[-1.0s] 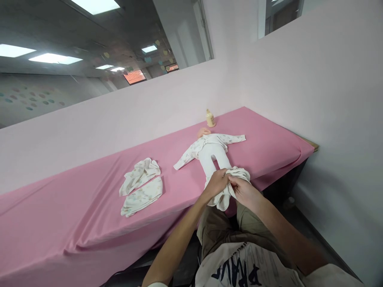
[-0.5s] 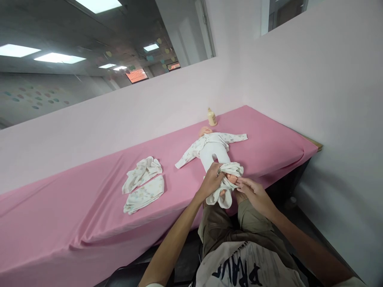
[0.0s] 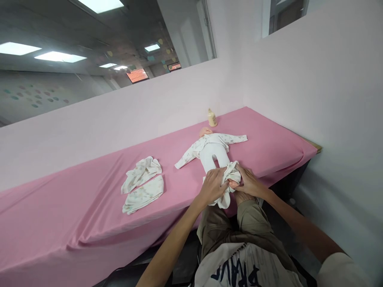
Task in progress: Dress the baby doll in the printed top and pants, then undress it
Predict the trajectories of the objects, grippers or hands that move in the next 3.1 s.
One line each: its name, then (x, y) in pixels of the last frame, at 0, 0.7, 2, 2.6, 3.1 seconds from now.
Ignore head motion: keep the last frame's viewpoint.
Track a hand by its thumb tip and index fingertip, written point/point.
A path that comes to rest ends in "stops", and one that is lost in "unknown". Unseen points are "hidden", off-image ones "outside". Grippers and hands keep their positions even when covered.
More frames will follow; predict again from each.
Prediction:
printed baby pants: (228, 180) (223, 181) (223, 170) (222, 170) (217, 170)
left hand: (226, 181)/(228, 169) (209, 187)/(210, 184) (203, 158)/(204, 154) (212, 159)/(212, 157) (200, 157)/(200, 156)
right hand: (233, 187)/(234, 164) (239, 173)/(236, 161) (229, 157)/(227, 155) (223, 151)/(222, 152) (227, 149)/(228, 149)

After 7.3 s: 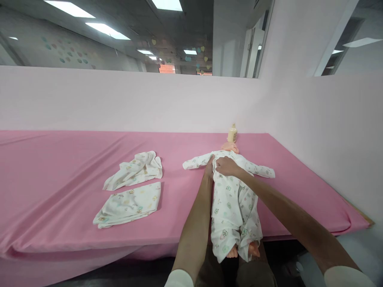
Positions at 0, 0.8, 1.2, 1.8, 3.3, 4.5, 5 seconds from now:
left hand: (215, 153)/(224, 158) (217, 155)/(224, 155) (219, 157)/(225, 161) (219, 160)/(218, 164) (244, 167)/(240, 170) (246, 174)/(240, 174) (247, 172)/(238, 174)
right hand: (219, 169)/(219, 172) (228, 158)/(233, 166) (233, 164)/(233, 163) (222, 164)/(222, 167) (241, 165)/(243, 164) (247, 165)/(252, 168) unknown

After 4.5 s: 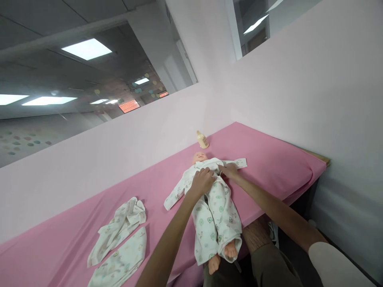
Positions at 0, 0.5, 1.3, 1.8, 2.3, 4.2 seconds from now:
printed baby pants: (216, 216) (215, 215) (210, 210) (212, 211) (213, 212) (212, 221)
left hand: (215, 177)/(213, 178) (217, 174)/(211, 180) (207, 162)/(208, 164) (184, 186)/(180, 186) (199, 181)/(202, 186) (185, 198)/(186, 194)

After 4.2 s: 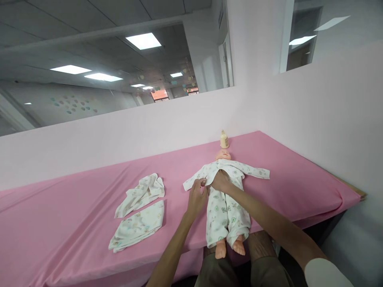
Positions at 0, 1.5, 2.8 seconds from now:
left hand: (206, 185)/(207, 182) (221, 189)/(222, 185) (202, 243)/(202, 227)

